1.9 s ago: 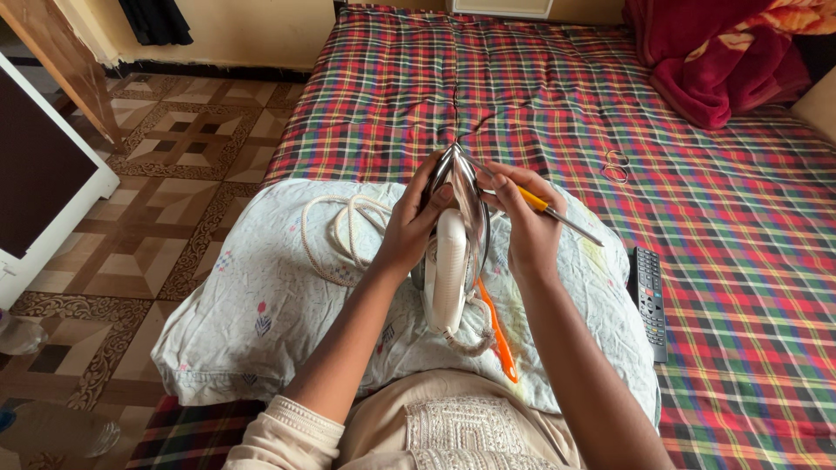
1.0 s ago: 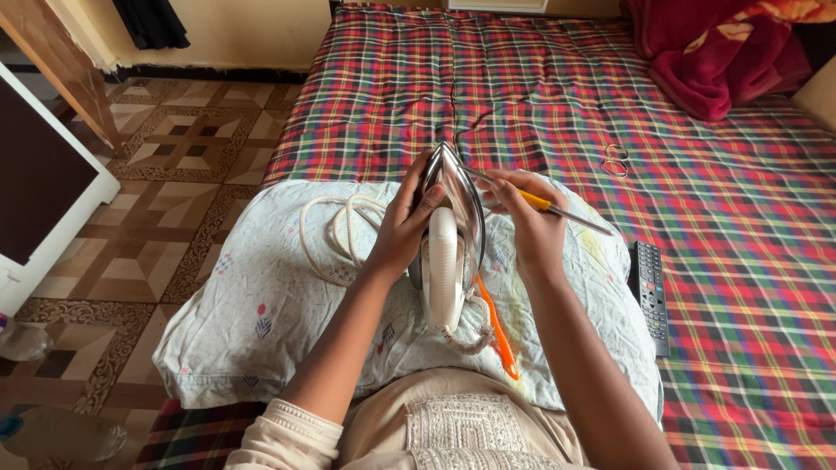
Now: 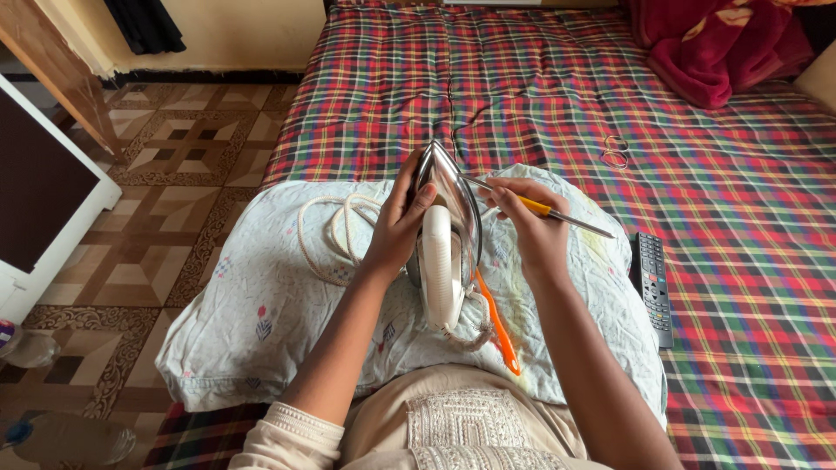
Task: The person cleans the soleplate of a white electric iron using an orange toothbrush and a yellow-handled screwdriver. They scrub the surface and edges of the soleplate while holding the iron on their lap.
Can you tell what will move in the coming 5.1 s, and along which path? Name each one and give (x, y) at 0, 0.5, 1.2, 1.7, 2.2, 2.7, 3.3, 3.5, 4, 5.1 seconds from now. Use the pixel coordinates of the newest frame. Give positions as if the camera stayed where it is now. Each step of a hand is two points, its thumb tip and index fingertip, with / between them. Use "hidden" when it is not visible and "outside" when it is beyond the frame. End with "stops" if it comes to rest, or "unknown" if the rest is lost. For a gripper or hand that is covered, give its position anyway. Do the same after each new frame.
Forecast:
yellow-handled screwdriver: (538, 208) (543, 228) (548, 263) (548, 262) (546, 246) (507, 176) (505, 179) (513, 193) (528, 197) (511, 188)
left hand: (430, 184)/(420, 149) (428, 185)/(418, 150) (429, 185)/(420, 151) (428, 184)/(419, 150) (427, 184)/(416, 151) (417, 186)/(407, 154) (420, 187)/(407, 154) (416, 187)/(404, 153) (425, 187)/(414, 153) (415, 187)/(402, 156)
right hand: (500, 195)/(494, 187) (508, 215)/(501, 206) (514, 244)/(507, 236) (512, 246)/(505, 238) (508, 229)/(501, 220) (463, 165)/(458, 154) (465, 166)/(459, 155) (471, 180)/(467, 171) (486, 182)/(481, 174) (471, 179)/(466, 170)

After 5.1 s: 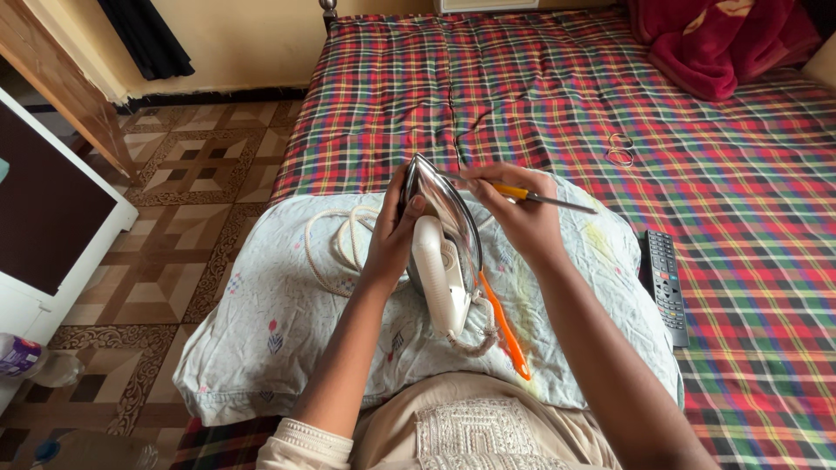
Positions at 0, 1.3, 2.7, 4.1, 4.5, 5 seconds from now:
yellow-handled screwdriver: (515, 192) hidden (516, 294) stops
orange toothbrush: (504, 325) (506, 328) (490, 214) (478, 221) (489, 224) (481, 218)
right hand: (474, 185)/(468, 176) (491, 302)/(490, 275) (497, 223)/(485, 194) (489, 229)/(478, 205) (499, 234)/(487, 210) (492, 227)/(480, 203)

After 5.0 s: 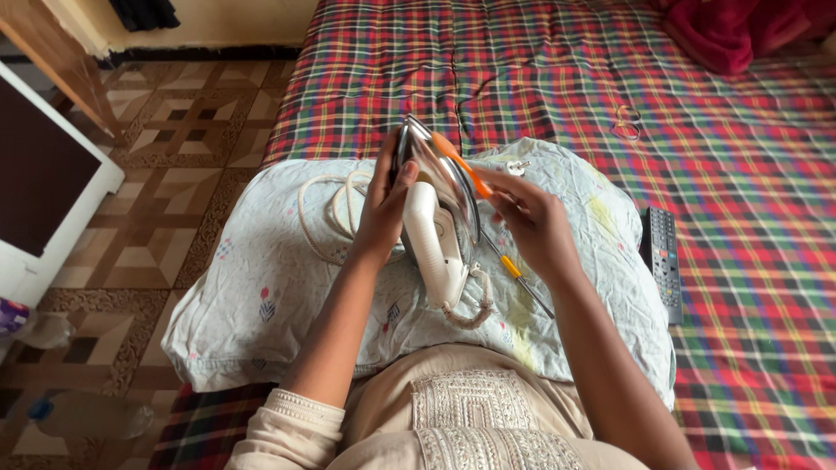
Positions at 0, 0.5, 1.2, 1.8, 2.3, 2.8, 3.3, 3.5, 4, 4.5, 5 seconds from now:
orange toothbrush: (482, 189) (482, 181) (483, 185) (491, 198) (493, 202) (491, 198) (497, 204) (522, 238) (517, 223) (534, 262) (496, 184)
right hand: (492, 200)/(482, 174) (491, 190)/(480, 164) (494, 193)/(483, 168) (500, 205)/(490, 183) (503, 211)/(493, 188) (501, 207)/(490, 185) (507, 213)/(497, 191) (529, 242)/(517, 221) (526, 233)/(512, 207) (548, 277)/(527, 245) (506, 192)/(489, 165)

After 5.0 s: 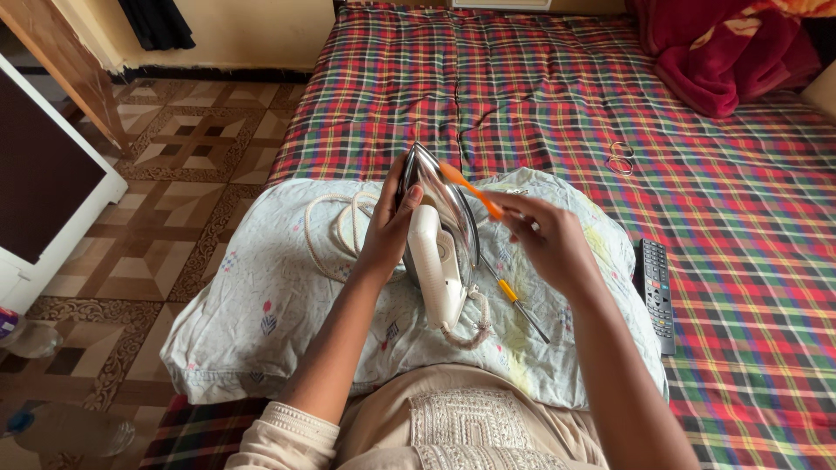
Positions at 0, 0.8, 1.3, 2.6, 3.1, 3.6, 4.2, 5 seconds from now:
white electric iron: (435, 240) (438, 236) (434, 239) (445, 227) (446, 229) (449, 229) (456, 232) (457, 233)
orange toothbrush: (495, 210) (489, 222) (469, 212) (501, 214) (505, 200) (496, 178) (502, 154) (506, 140)
left hand: (418, 186)/(404, 153) (409, 178)/(405, 152) (404, 182)/(400, 156) (420, 230)/(408, 198) (428, 238)/(424, 207) (437, 254)/(429, 206) (442, 257)/(436, 209) (440, 260)/(435, 209)
right hand: (504, 218)/(489, 192) (501, 232)/(480, 207) (488, 226)/(464, 198) (507, 220)/(497, 198) (516, 203)/(497, 183) (504, 166)/(470, 168) (508, 145)/(481, 148) (505, 139)/(483, 136)

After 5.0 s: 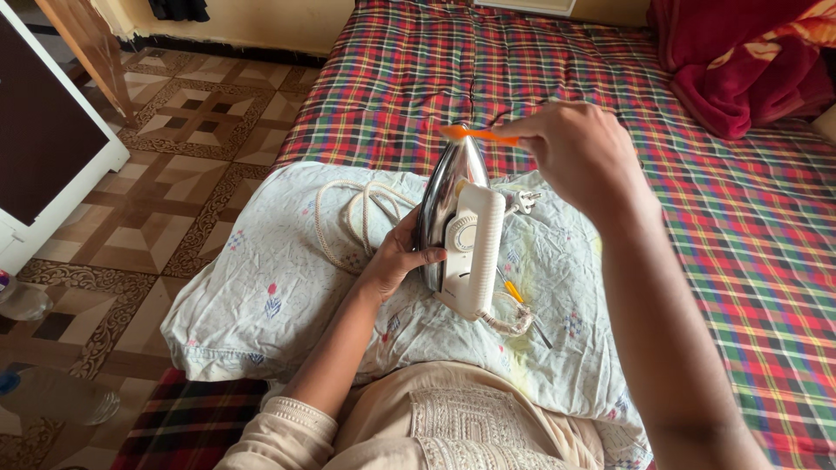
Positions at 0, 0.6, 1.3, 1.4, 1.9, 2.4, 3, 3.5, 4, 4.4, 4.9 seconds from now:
white electric iron: (462, 231) (449, 243) (455, 253) stops
orange toothbrush: (522, 142) (531, 205) (559, 214) (550, 210) (512, 216) (513, 220) (519, 214) (514, 223) (519, 216) stops
left hand: (444, 257)/(443, 206) (420, 221)/(422, 199) (428, 234)/(431, 223) (420, 233)/(418, 241) (428, 239)/(435, 220) stops
right hand: (522, 141)/(500, 136) (539, 204)/(534, 195) (567, 202)/(556, 209) (554, 196)/(550, 205) (528, 204)/(510, 205) (529, 201)/(505, 208) (530, 206)/(515, 210) (528, 204)/(510, 214) (531, 205)/(514, 211) stops

